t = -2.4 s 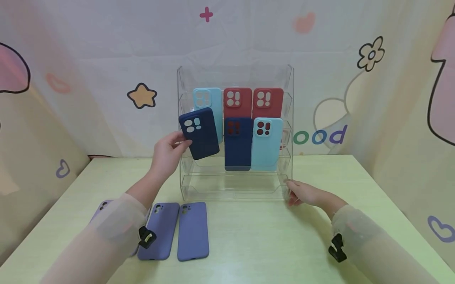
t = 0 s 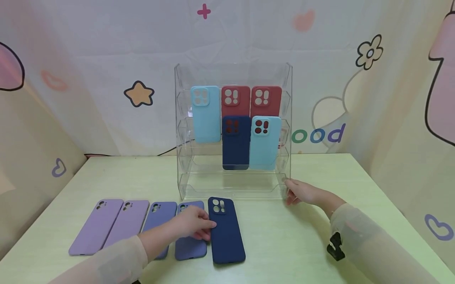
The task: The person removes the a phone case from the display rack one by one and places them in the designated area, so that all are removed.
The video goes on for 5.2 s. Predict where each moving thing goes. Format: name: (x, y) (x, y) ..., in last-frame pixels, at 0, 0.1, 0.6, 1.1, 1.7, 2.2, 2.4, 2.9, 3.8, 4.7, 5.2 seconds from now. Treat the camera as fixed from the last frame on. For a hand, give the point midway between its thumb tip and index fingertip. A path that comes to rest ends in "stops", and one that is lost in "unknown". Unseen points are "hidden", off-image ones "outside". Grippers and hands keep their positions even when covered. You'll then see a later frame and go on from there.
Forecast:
navy blue phone case: (226, 230) (224, 230) (218, 232) (219, 232) (214, 232) stops
light blue phone case: (265, 143) (265, 143) (265, 143) (265, 143) (265, 143) (265, 143) (265, 143) (263, 145) (278, 133) (264, 197) (258, 214)
left hand: (217, 222) (215, 222) (209, 224) (226, 226) (213, 200) (188, 162) (190, 167) stops
right hand: (285, 185) (285, 185) (285, 185) (284, 185) (284, 185) (290, 150) (286, 143) (273, 142) (288, 134) (273, 189) (268, 204)

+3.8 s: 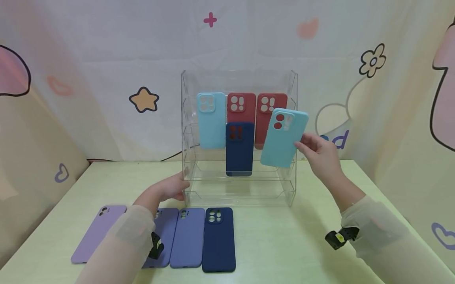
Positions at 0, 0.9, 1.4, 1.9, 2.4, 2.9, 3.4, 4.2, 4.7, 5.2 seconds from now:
light blue phone case: (284, 139) (269, 203) (264, 220) (260, 224) (257, 229) (255, 233) (253, 236) stops
right hand: (293, 140) (278, 196) (273, 210) (269, 213) (267, 217) (264, 221) (262, 222) stops

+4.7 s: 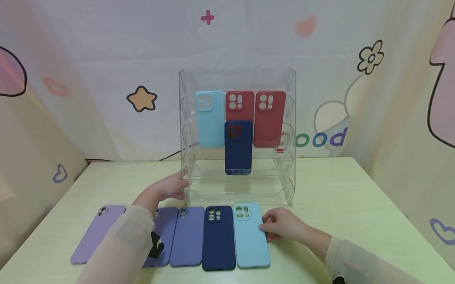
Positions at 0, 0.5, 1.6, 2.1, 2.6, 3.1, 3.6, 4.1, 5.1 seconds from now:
navy blue phone case: (238, 148) (238, 148) (238, 148) (237, 148) (236, 144) (246, 152) (263, 182) (276, 206) (283, 230)
right hand: (259, 220) (260, 218) (256, 154) (251, 146) (250, 147) (259, 155) (275, 182) (286, 203) (292, 223)

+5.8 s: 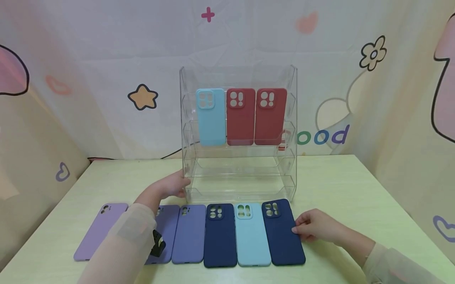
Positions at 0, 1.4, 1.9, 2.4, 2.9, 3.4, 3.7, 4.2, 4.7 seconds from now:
red phone case: (271, 117) (271, 117) (270, 117) (267, 117) (280, 114) (296, 151) (298, 163) (304, 183) (308, 196)
right hand: (292, 225) (285, 134) (282, 115) (277, 116) (289, 118) (305, 150) (308, 161) (313, 178) (316, 190)

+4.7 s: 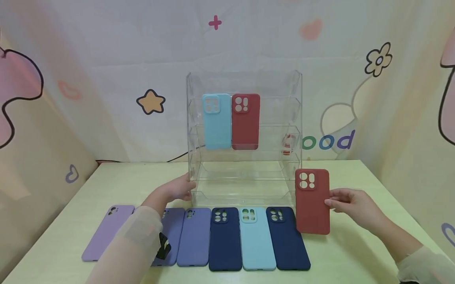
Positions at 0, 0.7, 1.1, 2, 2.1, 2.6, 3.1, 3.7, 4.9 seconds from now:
navy blue phone case: (225, 238) (225, 238) (225, 238) (225, 238) (225, 238) (225, 238) (225, 238) (225, 238) (214, 238)
light blue phone case: (257, 238) (257, 238) (257, 238) (257, 238) (257, 238) (257, 238) (257, 238) (257, 238) (246, 238)
navy blue phone case: (288, 238) (288, 238) (288, 238) (288, 238) (288, 238) (288, 238) (288, 238) (288, 238) (277, 237)
red phone case: (313, 201) (320, 210) (320, 216) (324, 227) (324, 229) (322, 236) (324, 241) (324, 241) (309, 237)
purple phone case: (194, 237) (194, 237) (194, 237) (194, 237) (194, 237) (194, 237) (194, 237) (194, 237) (185, 236)
right hand: (320, 195) (326, 203) (326, 207) (330, 216) (330, 217) (328, 223) (329, 229) (327, 229) (313, 226)

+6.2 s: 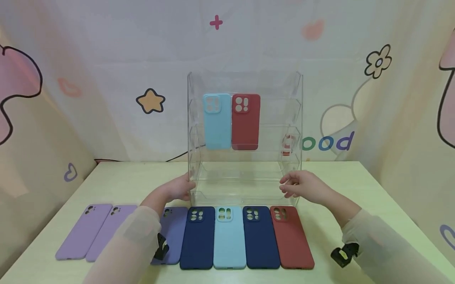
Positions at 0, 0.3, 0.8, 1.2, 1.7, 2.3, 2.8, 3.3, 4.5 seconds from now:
red phone case: (245, 122) (245, 122) (245, 122) (245, 122) (245, 123) (257, 116) (268, 130) (273, 146) (302, 196)
right hand: (279, 183) (273, 159) (268, 128) (262, 122) (257, 125) (269, 121) (278, 134) (285, 148) (312, 193)

